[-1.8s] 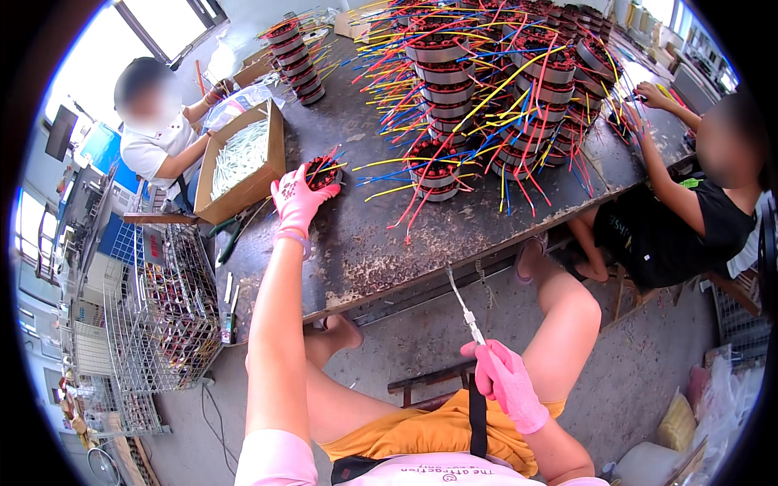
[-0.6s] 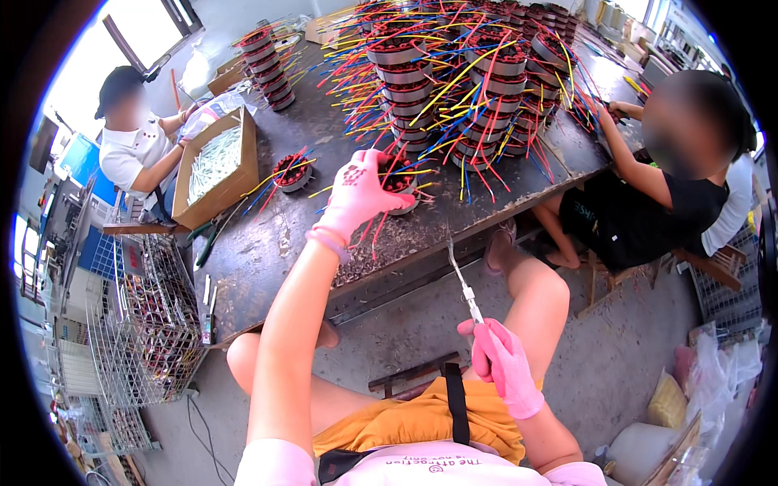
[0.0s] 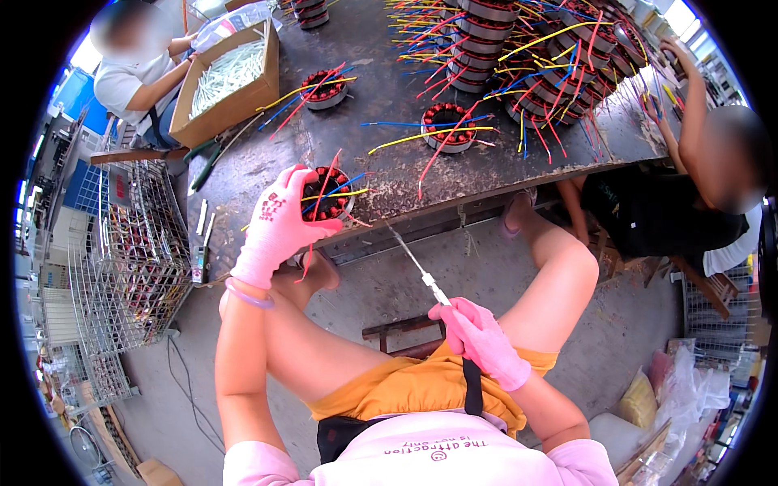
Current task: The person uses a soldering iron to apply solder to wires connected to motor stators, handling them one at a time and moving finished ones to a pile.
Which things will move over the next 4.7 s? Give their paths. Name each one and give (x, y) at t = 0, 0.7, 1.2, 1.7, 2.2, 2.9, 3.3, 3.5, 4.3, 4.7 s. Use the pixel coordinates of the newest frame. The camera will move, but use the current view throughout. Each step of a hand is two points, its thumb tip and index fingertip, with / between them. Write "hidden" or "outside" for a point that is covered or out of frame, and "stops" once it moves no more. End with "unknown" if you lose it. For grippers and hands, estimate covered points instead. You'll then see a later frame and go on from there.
slim metal soldering torch: (428, 279) (413, 279) stops
right hand: (445, 309)/(433, 316) (430, 310)/(417, 318) (429, 310)/(418, 321) stops

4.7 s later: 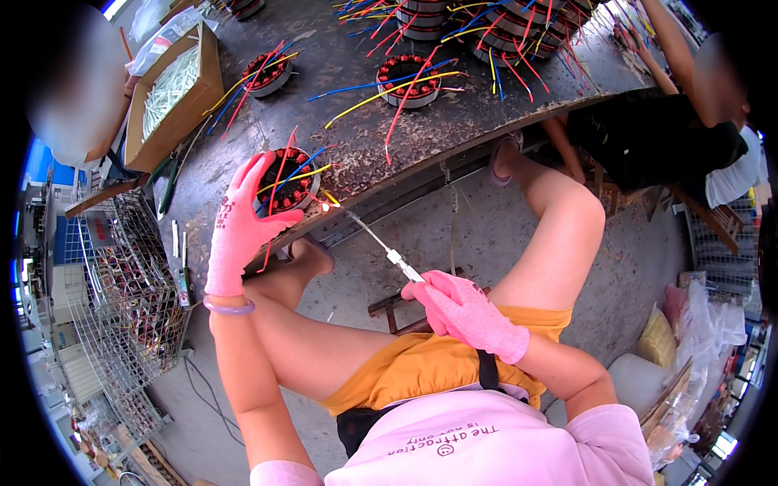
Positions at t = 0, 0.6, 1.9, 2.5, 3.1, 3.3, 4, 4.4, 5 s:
slim metal soldering torch: (394, 256) (397, 255) (400, 245) stops
right hand: (420, 289)/(413, 304) (424, 287)/(416, 303) (422, 278)/(411, 289) (422, 276)/(411, 287) (426, 283)/(414, 294) (425, 280)/(414, 293) (421, 273)/(411, 288) (417, 276)/(410, 289) (426, 274)/(415, 288)

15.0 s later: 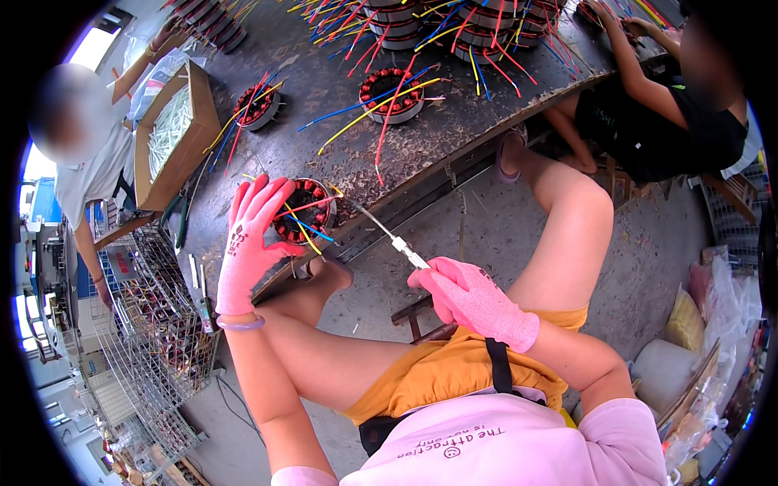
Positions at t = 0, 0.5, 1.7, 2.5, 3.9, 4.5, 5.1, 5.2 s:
slim metal soldering torch: (399, 244) (399, 244) (442, 234) (462, 209) (436, 239) (438, 244) stops
motor stator with colored wires: (303, 210) (303, 210) (291, 206) (250, 101) stops
motor stator with colored wires: (391, 95) (391, 95) (391, 95) (391, 95) (286, 215) (274, 222) stops
left hand: (295, 249)/(291, 184) (295, 248)/(291, 183) (302, 243)/(268, 193) (261, 109)/(226, 102) (305, 245)/(278, 174) (282, 248)/(302, 241) (292, 255)/(318, 269) (294, 256)/(317, 269)
right hand: (427, 278)/(418, 290) (425, 276)/(418, 290) (469, 268)/(451, 280) (487, 243)/(467, 255) (463, 277)/(446, 284) (466, 280)/(449, 287) (462, 283)/(447, 288) (461, 284)/(446, 289)

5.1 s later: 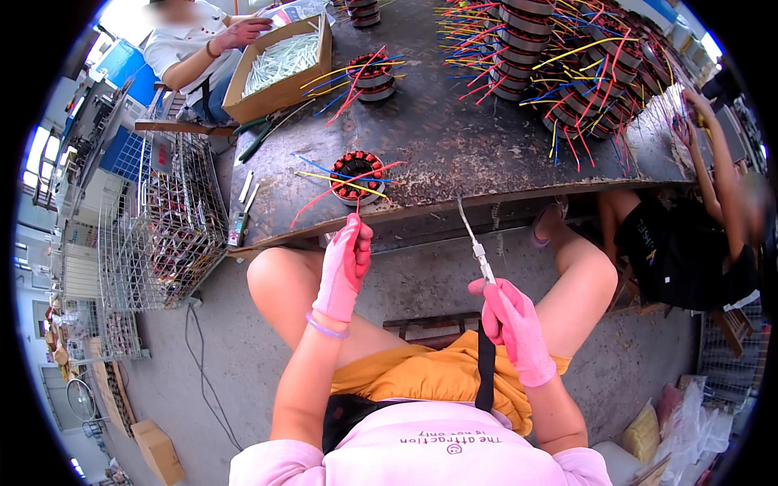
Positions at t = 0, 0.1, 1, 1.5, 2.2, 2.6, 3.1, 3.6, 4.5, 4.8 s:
slim metal soldering torch: (479, 250) (479, 250) (481, 252) (484, 252) (485, 255) (472, 261) (458, 266) (451, 269) (448, 262) (449, 262)
motor stator with colored wires: (357, 177) (357, 177) (373, 179) stops
left hand: (349, 214)/(364, 236) (348, 216)/(364, 236) (369, 206)/(375, 151) (415, 219)/(388, 232) (405, 250)/(400, 236) (388, 208)/(376, 147) (358, 210)/(367, 149) (375, 209)/(369, 148) unknown
right hand: (491, 286)/(473, 290) (490, 286)/(473, 290) (493, 285)/(477, 294) (498, 283)/(478, 291) (498, 287)/(480, 296) (486, 292)/(469, 302) (471, 295)/(458, 305) (463, 299)/(450, 309) (460, 293)/(448, 301) (461, 291)/(448, 303)

